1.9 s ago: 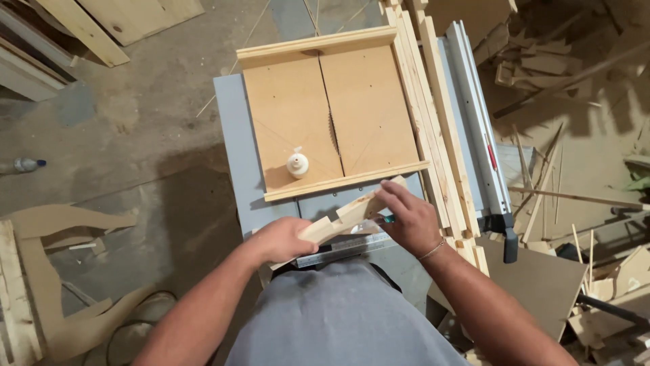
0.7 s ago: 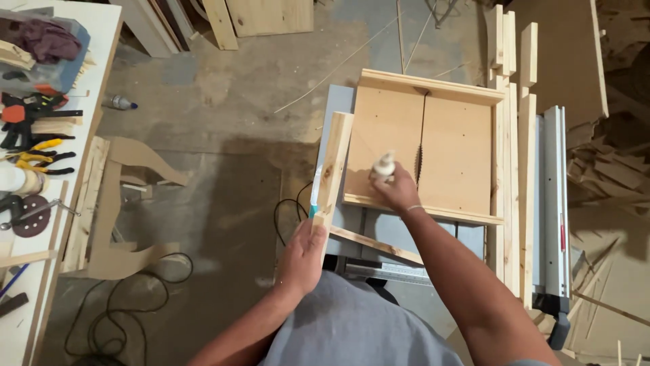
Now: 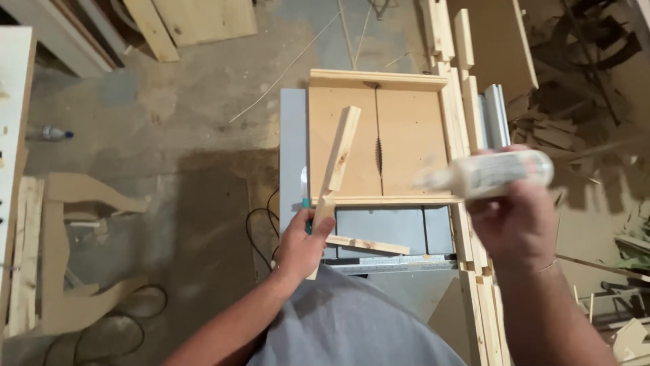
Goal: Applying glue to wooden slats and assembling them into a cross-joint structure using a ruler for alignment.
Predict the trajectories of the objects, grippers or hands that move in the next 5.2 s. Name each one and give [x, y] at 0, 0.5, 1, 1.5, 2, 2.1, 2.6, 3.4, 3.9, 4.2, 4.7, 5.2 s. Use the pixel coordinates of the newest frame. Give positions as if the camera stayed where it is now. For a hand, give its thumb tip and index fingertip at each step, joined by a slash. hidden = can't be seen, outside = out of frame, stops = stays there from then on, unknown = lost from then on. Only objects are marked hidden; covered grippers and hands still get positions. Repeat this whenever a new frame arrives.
white glue bottle: [493, 174] [611, 248] [482, 203] [491, 226] [461, 226] [462, 226] [460, 225] [385, 217] [374, 164] [358, 171] stops
notched wooden slat: [330, 193] [358, 194] [383, 188] [392, 187] [396, 186] [397, 186] [396, 185] [371, 182] [313, 194] [299, 202] [365, 214] [377, 203]
knife with teal handle: [306, 198] [330, 197] [353, 193] [355, 186] [356, 187] [356, 186] [355, 184] [340, 187] [290, 204] [276, 213] [341, 215] [447, 225]
left hand: [331, 216]/[323, 226] [356, 225]/[351, 221] [377, 225]/[369, 222] [391, 226]/[377, 212] [398, 233]/[381, 214] [398, 234]/[381, 215] [396, 232]/[380, 213] [367, 224]/[361, 210] [315, 235]/[313, 224] [303, 241]/[300, 231] [354, 255]/[353, 238] [368, 243]/[366, 223]
right hand: [506, 185]/[509, 164] [563, 268]/[574, 215] [463, 221]/[489, 181] [476, 244]/[519, 212] [446, 241]/[490, 213] [446, 242]/[491, 214] [445, 241]/[488, 212] [380, 248]/[373, 217] [361, 174]/[368, 167] [345, 174]/[359, 171] [355, 214]/[335, 221] [449, 235]/[434, 227]

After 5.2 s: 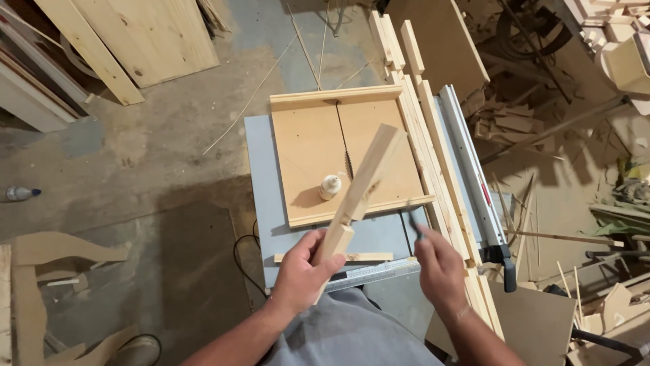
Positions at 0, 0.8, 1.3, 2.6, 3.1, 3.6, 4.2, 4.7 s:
notched wooden slat: [346, 217] [355, 226] [354, 228] [356, 225] [351, 222] [359, 224] stops
knife with teal handle: [416, 227] [396, 243] [401, 243] [395, 237] [403, 244] [397, 241] stops
left hand: [342, 257]/[339, 237] [343, 267]/[339, 240] [342, 269]/[339, 238] [349, 261]/[347, 261] [343, 261]/[341, 258] [357, 267]/[350, 252] stops
right hand: [419, 237]/[405, 231] [406, 252]/[401, 238] [410, 252]/[404, 237] [409, 246]/[402, 238] [416, 257]/[411, 247] [412, 254]/[406, 242] stops

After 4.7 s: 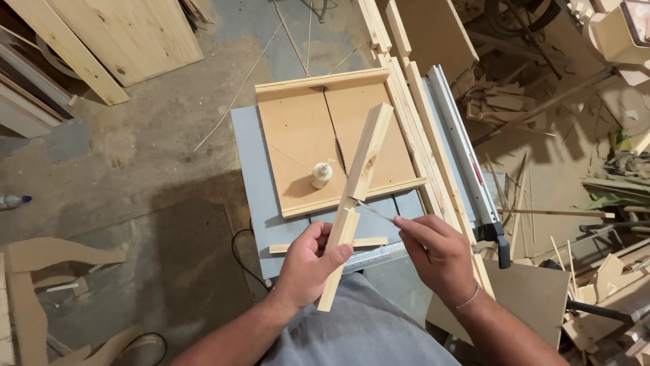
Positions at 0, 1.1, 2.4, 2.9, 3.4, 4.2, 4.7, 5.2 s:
knife with teal handle: [390, 219] [384, 225] [424, 225] [393, 226] [402, 218] [415, 214] [405, 219] [404, 221]
left hand: [350, 246]/[345, 236] [350, 256]/[342, 242] [340, 244]/[319, 212] [343, 244]/[323, 211] [343, 237]/[340, 226] [347, 234]/[349, 237] [353, 235]/[353, 234] [360, 238]/[355, 227]
right hand: [403, 232]/[396, 221] [404, 237]/[392, 229] [431, 237]/[426, 219] [407, 238]/[399, 223] [414, 236]/[411, 215] [425, 223]/[425, 208] [415, 232]/[413, 212] [415, 227]/[410, 213]

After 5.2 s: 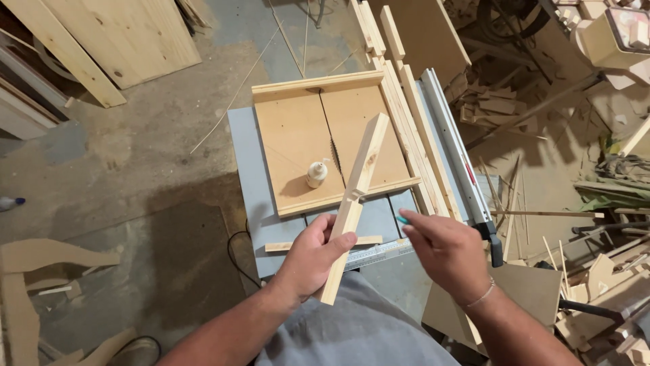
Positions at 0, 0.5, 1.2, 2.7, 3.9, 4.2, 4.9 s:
notched wooden slat: [353, 198] [352, 197] [365, 203] [361, 254] [360, 250] [353, 245] [370, 241]
knife with teal handle: [398, 217] [408, 214] [404, 210] [425, 256] [396, 260] [413, 249] [425, 229]
left hand: [356, 233]/[350, 223] [359, 243]/[338, 217] [341, 243]/[342, 207] [370, 300]/[364, 267] [372, 296]/[380, 255] [370, 285]/[370, 260] [382, 286]/[365, 247]
right hand: [410, 223]/[404, 209] [420, 223]/[413, 209] [416, 211]/[420, 211] [441, 262]/[435, 249] [414, 259]/[398, 260] [427, 250]/[415, 239] [437, 230]/[438, 226]

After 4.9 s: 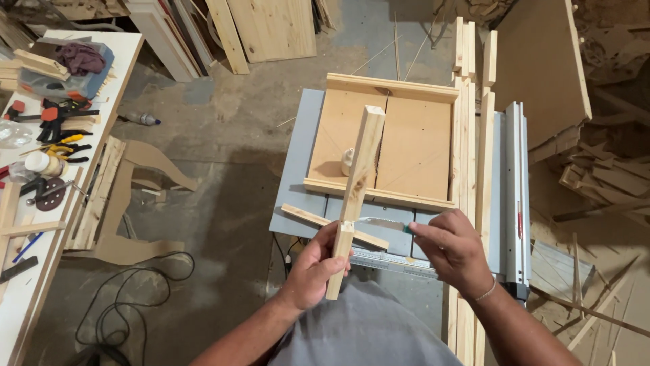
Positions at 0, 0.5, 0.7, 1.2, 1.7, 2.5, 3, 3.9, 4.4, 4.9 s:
notched wooden slat: [349, 219] [351, 216] [346, 212] [343, 213] [334, 211] [207, 233] [61, 281] outside outside outside
knife with teal handle: [403, 227] [403, 247] [413, 256] [384, 254] [386, 256] [311, 221] [137, 232] [36, 323] [30, 316] [15, 315]
left hand: [341, 260]/[345, 223] [346, 254]/[338, 219] [343, 250]/[334, 217] [346, 251]/[333, 220] [337, 251]/[322, 222] [228, 262]/[223, 257] [76, 304]/[81, 291] outside outside outside
right hand: [419, 236]/[412, 225] [421, 259]/[412, 243] [432, 264]/[418, 252] [403, 257]/[385, 255] [406, 256]/[388, 257] [322, 229]/[319, 226] [158, 233]/[156, 225] [50, 301]/[42, 311] [45, 294]/[40, 302] [49, 289]/[39, 296]

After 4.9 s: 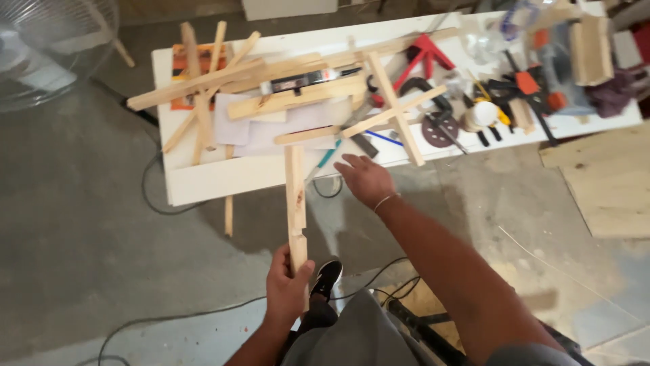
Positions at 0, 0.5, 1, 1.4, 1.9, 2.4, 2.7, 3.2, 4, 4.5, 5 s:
notched wooden slat: [297, 230] [383, 237] outside outside outside outside outside outside outside outside outside
left hand: [309, 262]/[300, 247] [375, 257]/[375, 260] outside outside outside outside outside outside outside outside outside
right hand: [347, 174]/[337, 165] [420, 331]/[418, 325] outside outside outside outside outside outside outside outside outside

